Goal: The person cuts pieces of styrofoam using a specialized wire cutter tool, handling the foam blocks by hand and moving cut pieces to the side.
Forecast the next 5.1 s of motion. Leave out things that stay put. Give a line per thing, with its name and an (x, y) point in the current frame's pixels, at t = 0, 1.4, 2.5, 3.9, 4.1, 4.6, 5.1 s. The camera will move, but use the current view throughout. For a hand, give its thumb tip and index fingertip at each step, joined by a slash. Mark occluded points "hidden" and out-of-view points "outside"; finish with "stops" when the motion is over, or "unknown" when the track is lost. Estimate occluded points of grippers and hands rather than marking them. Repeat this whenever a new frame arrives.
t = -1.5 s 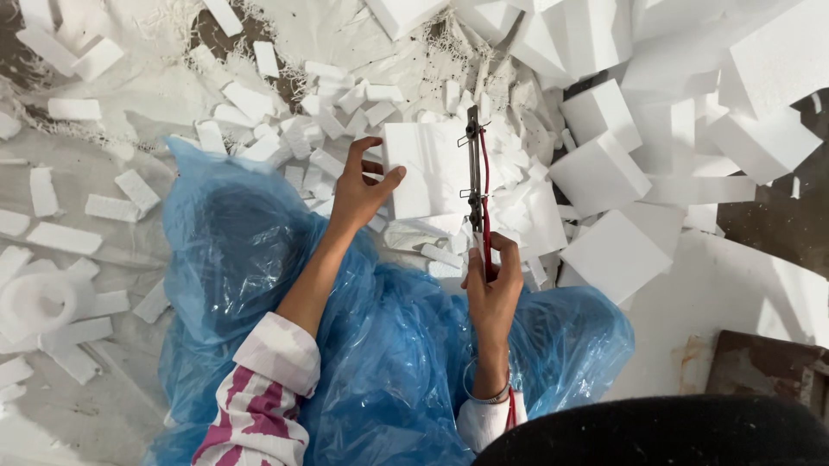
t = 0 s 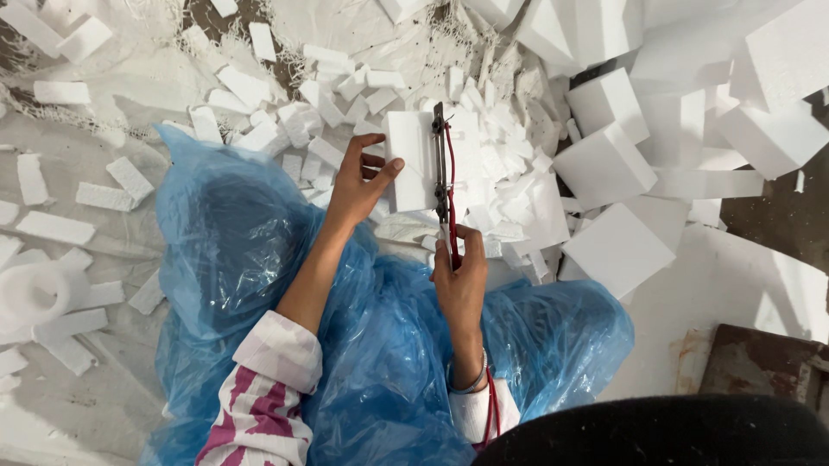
wire cutter tool with red cable: (443, 179) (586, 207) (529, 182) (433, 182) (425, 179) (414, 179) (592, 177)
square white styrofoam block: (434, 160) (425, 151) (427, 167) (429, 164) (430, 163) (431, 165) (363, 178)
left hand: (401, 162)/(382, 138) (386, 152)/(365, 123) (390, 155)/(374, 132) (395, 160)/(376, 131) (396, 158)/(376, 131) (395, 158)/(375, 131) (321, 141)/(304, 98)
right hand: (439, 240)/(448, 231) (542, 247)/(551, 251) (507, 249)/(517, 244) (430, 245)/(440, 238) (423, 245)/(433, 238) (413, 247)/(422, 237) (556, 246)/(558, 245)

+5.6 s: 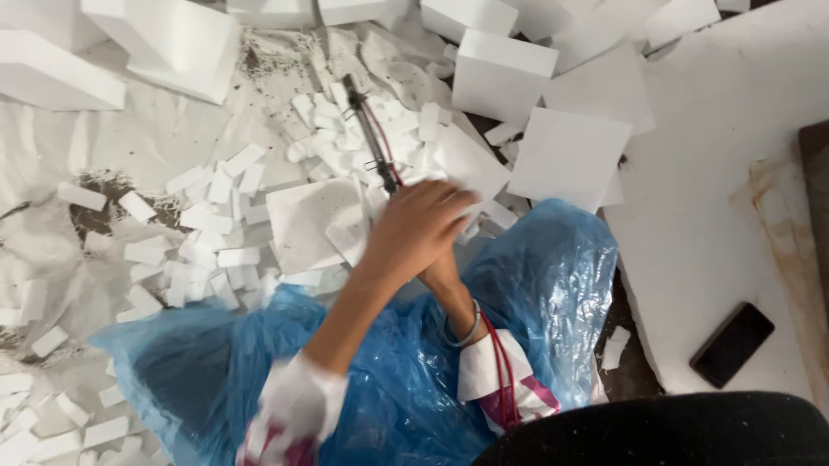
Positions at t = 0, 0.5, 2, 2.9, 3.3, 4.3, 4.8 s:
wire cutter tool with red cable: (378, 145) (377, 145) (418, 128) (328, 199) (331, 200) (291, 226) (287, 222)
square white styrofoam block: (469, 166) (471, 171) (315, 205) (308, 203) (311, 196) stops
left hand: (454, 226)/(454, 205) (514, 181)/(528, 165) (264, 225)/(253, 211) (269, 221)/(250, 207) (270, 222)/(255, 201) stops
right hand: (406, 214)/(415, 206) (400, 211)/(407, 202) (422, 194)/(430, 191) (358, 270)/(368, 254) (361, 262)/(369, 248) (325, 291)/(332, 275) (326, 295)/(333, 278)

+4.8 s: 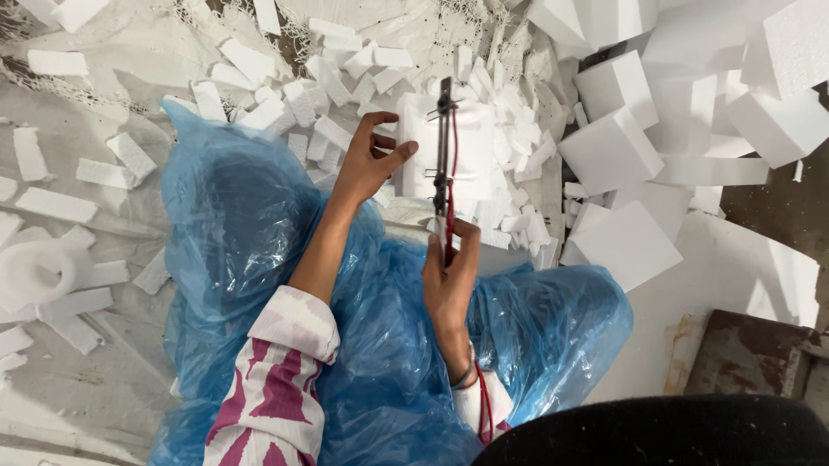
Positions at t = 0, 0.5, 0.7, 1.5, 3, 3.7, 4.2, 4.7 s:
wire cutter tool with red cable: (444, 155) (602, 198) (601, 186) (499, 164) (429, 169) (479, 150) (614, 193) (569, 171)
square white styrofoam block: (446, 148) (448, 135) (450, 143) (434, 155) (437, 150) (434, 149) (176, 10) hidden
left hand: (416, 145)/(396, 119) (404, 144)/(388, 111) (408, 155)/(399, 117) (401, 144)/(380, 110) (404, 144)/(385, 115) (402, 141)/(378, 112) (230, 149)/(225, 99) (632, 217)/(685, 169)
right hand: (436, 236)/(448, 226) (553, 237)/(566, 238) (552, 234)/(564, 236) (487, 236)/(497, 227) (426, 234)/(438, 225) (457, 237)/(467, 227) (566, 237)/(571, 241) (538, 225)/(542, 222)

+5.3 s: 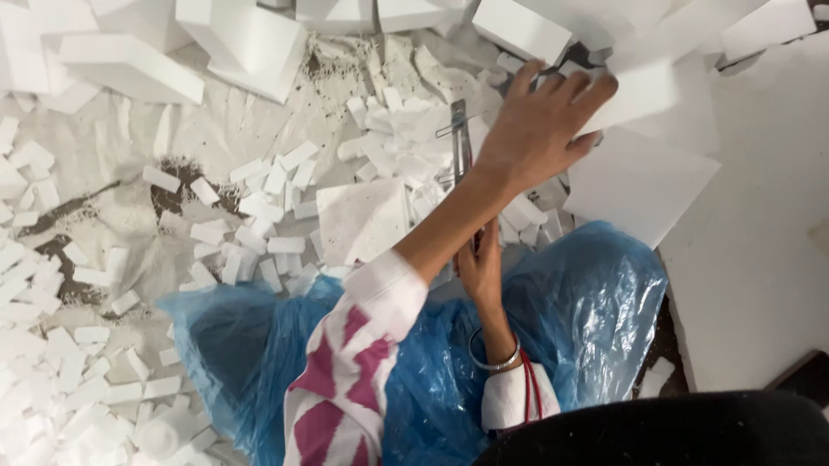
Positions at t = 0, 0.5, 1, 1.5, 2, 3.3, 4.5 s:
wire cutter tool with red cable: (464, 158) (459, 172) (344, 221) (338, 221) (330, 227) (291, 238) (436, 166)
square white styrofoam block: (615, 97) (339, 210) (347, 201) (340, 199) (339, 199) (331, 204) (294, 221)
left hand: (564, 131)/(594, 83) (288, 234)/(283, 229) (289, 241)/(276, 222) (289, 240)/(277, 221) (287, 241)/(285, 224) (288, 239)/(283, 223) (260, 240)/(236, 234)
right hand: (461, 236)/(477, 206) (454, 237)/(463, 233) (367, 296)/(381, 281) (362, 290)/(373, 276) (352, 293)/(361, 276) (320, 310)/(327, 298) (439, 238)/(452, 226)

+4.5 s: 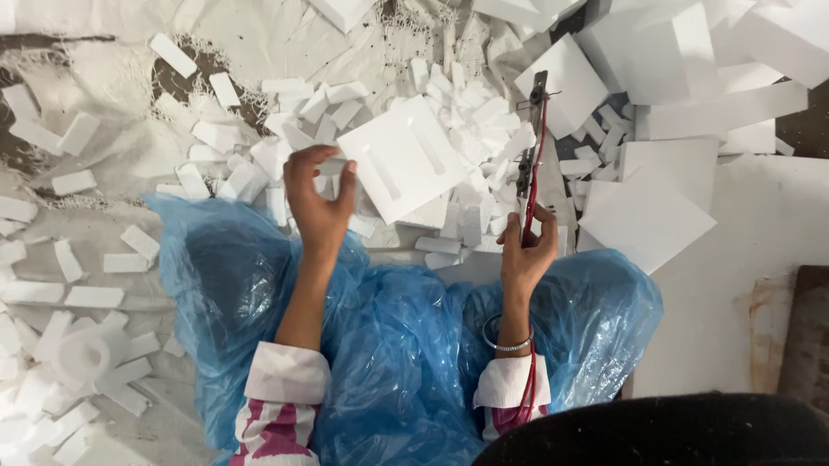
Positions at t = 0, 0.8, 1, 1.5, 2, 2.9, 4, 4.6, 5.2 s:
wire cutter tool with red cable: (532, 149) (530, 140) (543, 139) (445, 158) (436, 158) (396, 171) (571, 167) (619, 173) (635, 180)
square white styrofoam block: (402, 158) (402, 158) (402, 158) (385, 163) (381, 164) (383, 160) (378, 198) hidden hidden
left hand: (356, 164)/(338, 150) (444, 128)/(432, 119) (334, 125)/(306, 112) (357, 163)/(335, 143) (358, 163)/(335, 142) (356, 161)/(337, 140) (330, 198)/(321, 139) (312, 119)/(309, 108) (548, 84)/(521, 91)
right hand: (512, 215)/(525, 208) (512, 212)/(523, 206) (520, 210)/(530, 206) (468, 234)/(480, 222) (461, 226)/(473, 213) (419, 240)/(430, 226) (541, 224)/(548, 225) (574, 225)/(580, 229) (583, 224)/(583, 230)

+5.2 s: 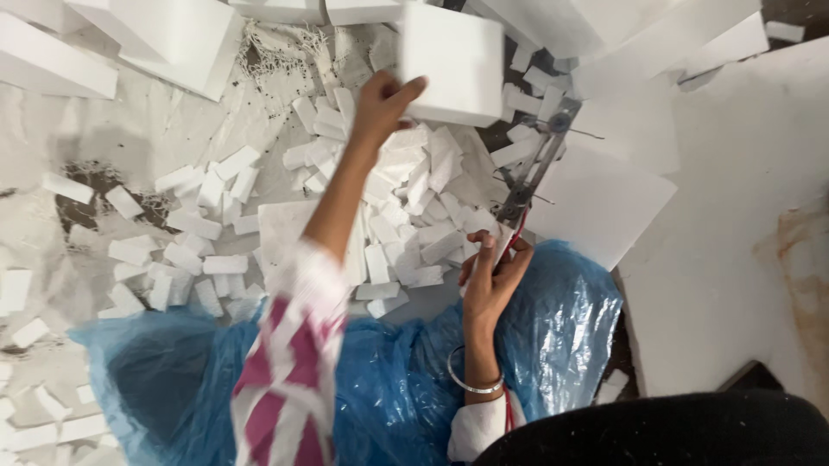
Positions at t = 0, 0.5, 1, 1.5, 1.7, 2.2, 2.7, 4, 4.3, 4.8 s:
wire cutter tool with red cable: (536, 168) (461, 172) (298, 235) (286, 237) (290, 234) (273, 243) (250, 255) (462, 184) (390, 185) (323, 212)
square white styrofoam block: (451, 65) (275, 230) (277, 222) (278, 218) (279, 215) (278, 217) (277, 216) (260, 214) (288, 247) (280, 244)
left hand: (418, 84)/(398, 98) (237, 276)/(239, 294) (231, 252)/(229, 252) (233, 249)/(231, 246) (232, 252)/(230, 238) (231, 255)/(229, 236) (229, 255)/(228, 236) (202, 259)/(199, 231) (206, 256)/(204, 230) (210, 257)/(205, 238)
right hand: (490, 236)/(498, 239) (438, 253)/(452, 251) (331, 317)/(342, 295) (323, 306)/(330, 286) (325, 301)/(335, 282) (302, 311)/(319, 294) (285, 322)/(298, 304) (443, 246)/(460, 245) (401, 259)/(415, 251) (350, 296)/(363, 282)

